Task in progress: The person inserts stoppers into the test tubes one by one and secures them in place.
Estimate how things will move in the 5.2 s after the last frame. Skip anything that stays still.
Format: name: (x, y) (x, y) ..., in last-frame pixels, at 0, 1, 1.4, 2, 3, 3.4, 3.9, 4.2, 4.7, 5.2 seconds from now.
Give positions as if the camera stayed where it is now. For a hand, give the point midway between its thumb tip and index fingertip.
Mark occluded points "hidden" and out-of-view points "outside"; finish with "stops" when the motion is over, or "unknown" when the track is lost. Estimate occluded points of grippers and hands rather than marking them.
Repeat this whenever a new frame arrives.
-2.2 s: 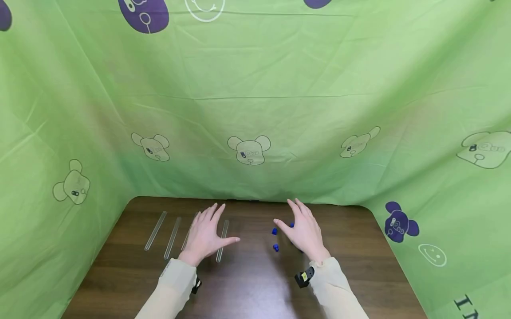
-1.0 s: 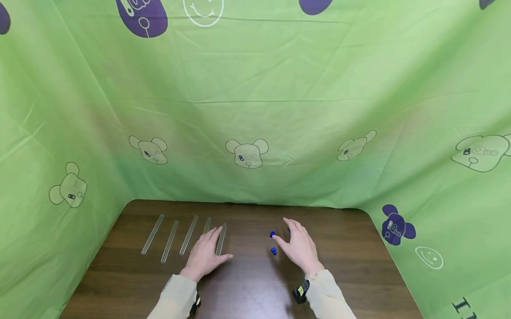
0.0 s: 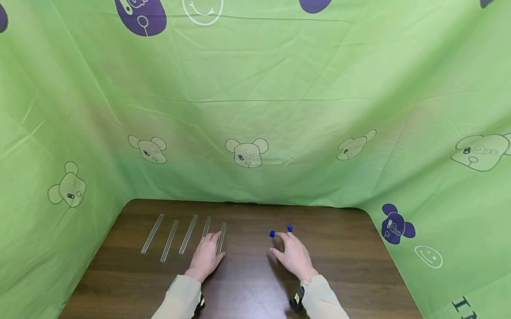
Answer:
clear test tube: (220, 243) (220, 243) (221, 242) (221, 241) (225, 235) (227, 234) (230, 233) (233, 231) (236, 233) (237, 236)
blue stopper: (274, 250) (274, 250) (273, 249) (275, 249) (276, 246) (276, 245) (277, 241) (276, 238) (275, 234) (274, 231)
left hand: (236, 242) (235, 242) (235, 242) (234, 243) (238, 240) (240, 239) (242, 237) (245, 236) (248, 238) (249, 240)

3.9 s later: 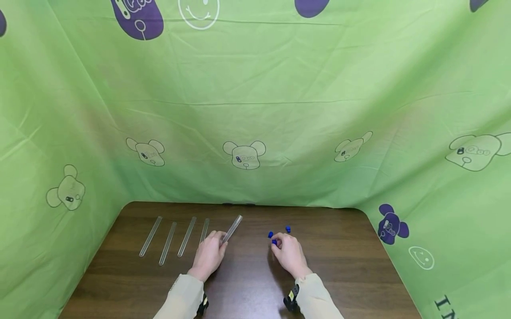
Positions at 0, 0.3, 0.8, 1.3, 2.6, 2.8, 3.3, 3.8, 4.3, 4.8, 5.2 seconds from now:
clear test tube: (228, 235) (231, 233) (234, 235) (235, 238) (241, 244) (242, 244) (244, 246) (245, 246) (246, 247) stops
blue stopper: (275, 242) (275, 239) (273, 236) (272, 233) (269, 226) (268, 226) (266, 227) stops
left hand: (241, 239) (243, 238) (246, 240) (247, 241) (252, 249) (253, 249) (255, 251) (256, 252) (256, 251) stops
right hand: (286, 242) (286, 240) (286, 236) (283, 233) (281, 226) (280, 226) (279, 226) (277, 227) (275, 227) stops

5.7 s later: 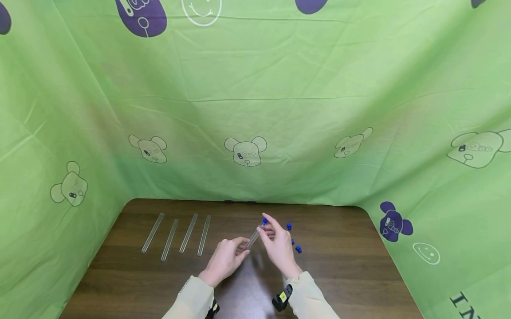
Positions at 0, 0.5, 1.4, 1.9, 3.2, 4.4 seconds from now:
blue stopper: (265, 222) (265, 221) (264, 220) (263, 220) (264, 218) (256, 216)
right hand: (274, 221) (274, 221) (273, 221) (273, 220) (274, 218) (286, 218)

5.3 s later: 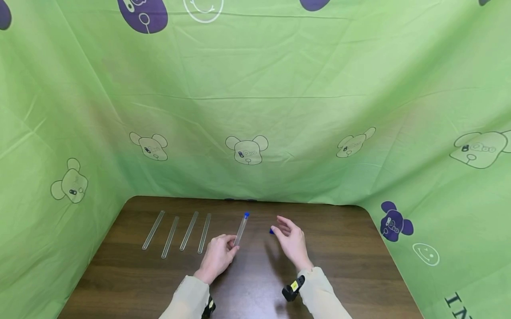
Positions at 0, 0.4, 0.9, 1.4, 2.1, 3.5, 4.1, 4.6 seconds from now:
clear test tube: (239, 235) (234, 235) (229, 236) (225, 234) (221, 235) stops
blue stopper: (247, 215) (241, 214) (234, 215) (230, 214) (226, 216) stops
left hand: (251, 242) (246, 242) (242, 241) (238, 240) (235, 239) (235, 238) (235, 237) (233, 234)

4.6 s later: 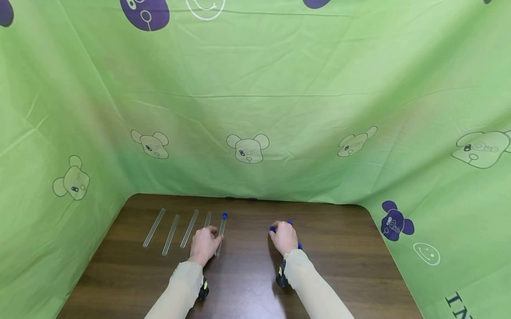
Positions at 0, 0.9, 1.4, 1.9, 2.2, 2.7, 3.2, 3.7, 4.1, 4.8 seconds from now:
clear test tube: (208, 221) (208, 221) (208, 221) (208, 221) (208, 221) (208, 221) (208, 221) (208, 221) (207, 232) (207, 227)
left hand: (234, 233) (229, 229) (230, 228) (228, 226) (224, 226) (220, 231) stops

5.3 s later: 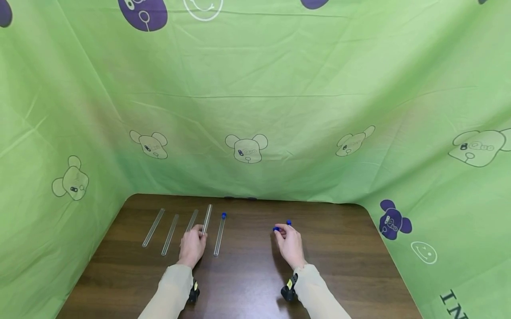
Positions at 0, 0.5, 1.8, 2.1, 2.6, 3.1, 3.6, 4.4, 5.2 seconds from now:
clear test tube: (205, 225) (207, 224) (217, 222) (219, 222) (225, 223) (231, 228) (235, 231) (240, 236) (243, 239)
blue stopper: (276, 229) (277, 229) (275, 222) (275, 221) (275, 218) (274, 218) (274, 217) (272, 215) (271, 214)
left hand: (219, 231) (221, 230) (229, 228) (231, 227) (238, 229) (244, 234) (247, 237) (250, 240) (252, 242)
right hand: (289, 228) (290, 227) (288, 221) (288, 220) (288, 217) (288, 216) (287, 214) stops

